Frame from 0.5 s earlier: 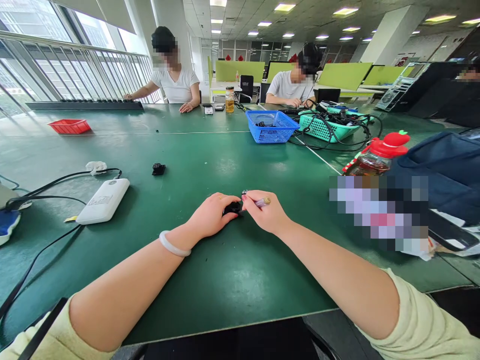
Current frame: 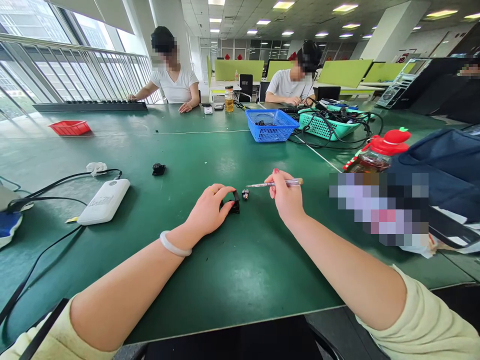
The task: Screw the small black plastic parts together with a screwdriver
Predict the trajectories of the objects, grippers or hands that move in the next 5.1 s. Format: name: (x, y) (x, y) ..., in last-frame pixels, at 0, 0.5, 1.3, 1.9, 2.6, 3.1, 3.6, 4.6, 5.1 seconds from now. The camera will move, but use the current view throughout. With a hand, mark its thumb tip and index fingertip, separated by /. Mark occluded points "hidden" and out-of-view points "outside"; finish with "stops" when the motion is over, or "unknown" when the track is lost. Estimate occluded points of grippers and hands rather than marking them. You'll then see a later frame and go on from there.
small screwdriver: (275, 184) (260, 193) (267, 190) stops
black plastic housing: (233, 204) (232, 210) (182, 190) (151, 185) (147, 190) (143, 195) stops
small black and silver insert: (245, 194) (239, 200) hidden hidden (140, 179) (137, 177) hidden hidden hidden
left hand: (232, 201)/(235, 191) (229, 200)/(224, 198) (183, 194)/(187, 189) (156, 187)/(153, 183) (148, 179)/(149, 172) (131, 174)/(139, 170) (144, 180)/(139, 182) (144, 188)/(139, 187) (147, 199)/(137, 195)
right hand: (273, 169)/(267, 186) (251, 184)/(252, 199) (264, 175)/(261, 193) (264, 175)/(260, 194) (263, 176)/(260, 195) (262, 177)/(259, 195) stops

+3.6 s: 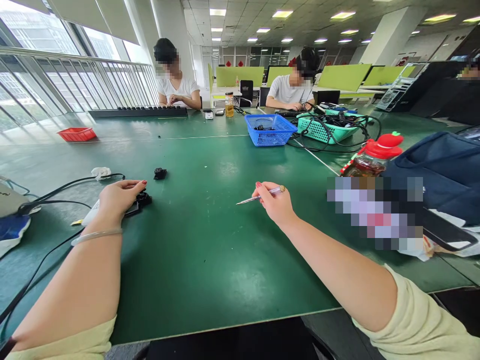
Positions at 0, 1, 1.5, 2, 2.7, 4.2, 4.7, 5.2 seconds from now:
small screwdriver: (261, 196) (260, 196) (261, 195) (261, 196) (260, 196) (249, 229) (260, 203) (252, 235)
black plastic housing: (143, 200) (143, 200) (143, 200) (143, 200) (149, 194) (233, 208) stops
left hand: (145, 184)/(141, 186) (146, 191)/(141, 191) (148, 203)/(139, 198) (134, 201)/(126, 197) (147, 194)/(147, 190) (237, 214)/(240, 208) (241, 215)/(240, 208) (237, 214)/(240, 207)
right hand: (256, 182)/(255, 201) (254, 183)/(255, 201) (255, 183)/(254, 201) (255, 182)/(255, 201) (255, 183)/(255, 201) (231, 229)/(244, 229) (252, 189)/(254, 211) (231, 231)/(245, 234)

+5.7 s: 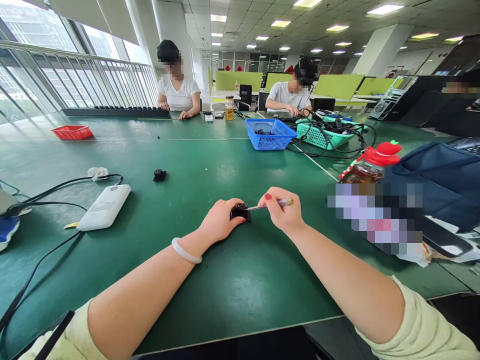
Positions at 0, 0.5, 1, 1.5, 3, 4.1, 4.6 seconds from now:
left hand: (242, 218)/(244, 207) (240, 221)/(243, 199) (240, 220)/(244, 202) (241, 221)/(245, 201) (239, 220)/(245, 201) (238, 224)/(250, 198) (245, 227)/(248, 205)
right hand: (266, 193)/(261, 210) (275, 179)/(266, 203) (273, 176)/(266, 198) (263, 192)/(261, 213) (262, 181)/(259, 203) (263, 178)/(259, 202) (248, 195)/(252, 216)

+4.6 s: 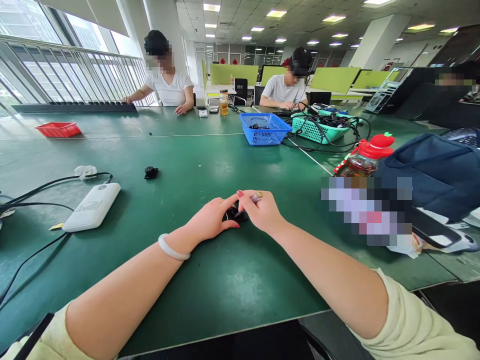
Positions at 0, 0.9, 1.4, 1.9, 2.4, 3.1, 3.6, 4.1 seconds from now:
small screwdriver: (253, 200) (255, 194) (260, 191) (267, 192) stops
black plastic housing: (234, 214) (234, 208) (233, 211) (233, 213) (154, 189) (138, 188) stops
small black and silver insert: (240, 200) (240, 200) (240, 200) hidden hidden hidden (128, 179) hidden
flat black plastic plate: hidden hidden (215, 207) (184, 207) (159, 207) (142, 207) stops
left hand: (238, 223)/(241, 201) (236, 216)/(242, 192) (216, 206)/(215, 199) (237, 216)/(241, 208) (157, 191)/(154, 185) (136, 192)/(130, 182) (132, 180)/(129, 170) (130, 177)/(132, 175)
right hand: (238, 191)/(243, 213) (242, 185)/(244, 206) (257, 176)/(256, 196) (267, 172)/(261, 196) (275, 171)/(264, 193) (271, 174)/(261, 195) (269, 173)/(260, 195) (267, 174)/(259, 196)

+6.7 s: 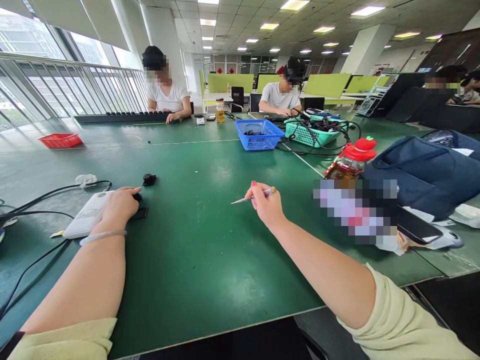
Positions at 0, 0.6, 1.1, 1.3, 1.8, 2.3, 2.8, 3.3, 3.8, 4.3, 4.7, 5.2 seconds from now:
small screwdriver: (254, 197) (253, 197) (253, 197) (252, 198) (251, 198) (250, 197) (241, 213) (243, 212) (239, 219) (242, 208) (240, 216) (243, 206)
black plastic housing: (137, 197) (137, 197) (134, 193) (134, 192) (137, 196) (223, 209) (218, 209) stops
left hand: (130, 204)/(140, 190) (141, 219)/(136, 209) (138, 195)/(132, 188) (139, 195)/(133, 189) (135, 195)/(134, 190) (224, 213)/(228, 201) (224, 212)/(226, 205) stops
right hand: (252, 181)/(248, 202) (251, 181)/(248, 202) (250, 181)/(248, 202) (250, 182)/(247, 202) (249, 183)/(246, 203) (248, 184)/(243, 201) (229, 207)/(235, 220) (232, 204)/(239, 221) (222, 216)/(234, 226) (229, 200)/(236, 217) (224, 212)/(233, 224) (233, 199)/(233, 206)

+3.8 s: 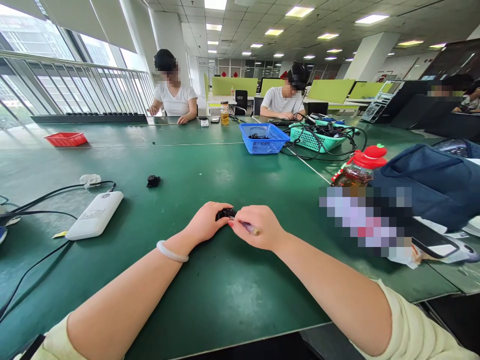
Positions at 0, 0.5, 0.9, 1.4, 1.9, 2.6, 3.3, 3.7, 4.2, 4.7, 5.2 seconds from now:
small screwdriver: (247, 226) (250, 214) (248, 222) (251, 212) (254, 208) (252, 200) (253, 200) (250, 202) (254, 200) stops
right hand: (230, 223)/(241, 233) (237, 206)/(243, 223) (231, 218)/(240, 231) (241, 205)/(240, 212) (245, 200)/(248, 206) (250, 192)/(259, 188) (253, 189)/(258, 192) (251, 191)/(257, 191) (255, 188)/(262, 192) (257, 185)/(264, 192) (258, 185)/(264, 191)

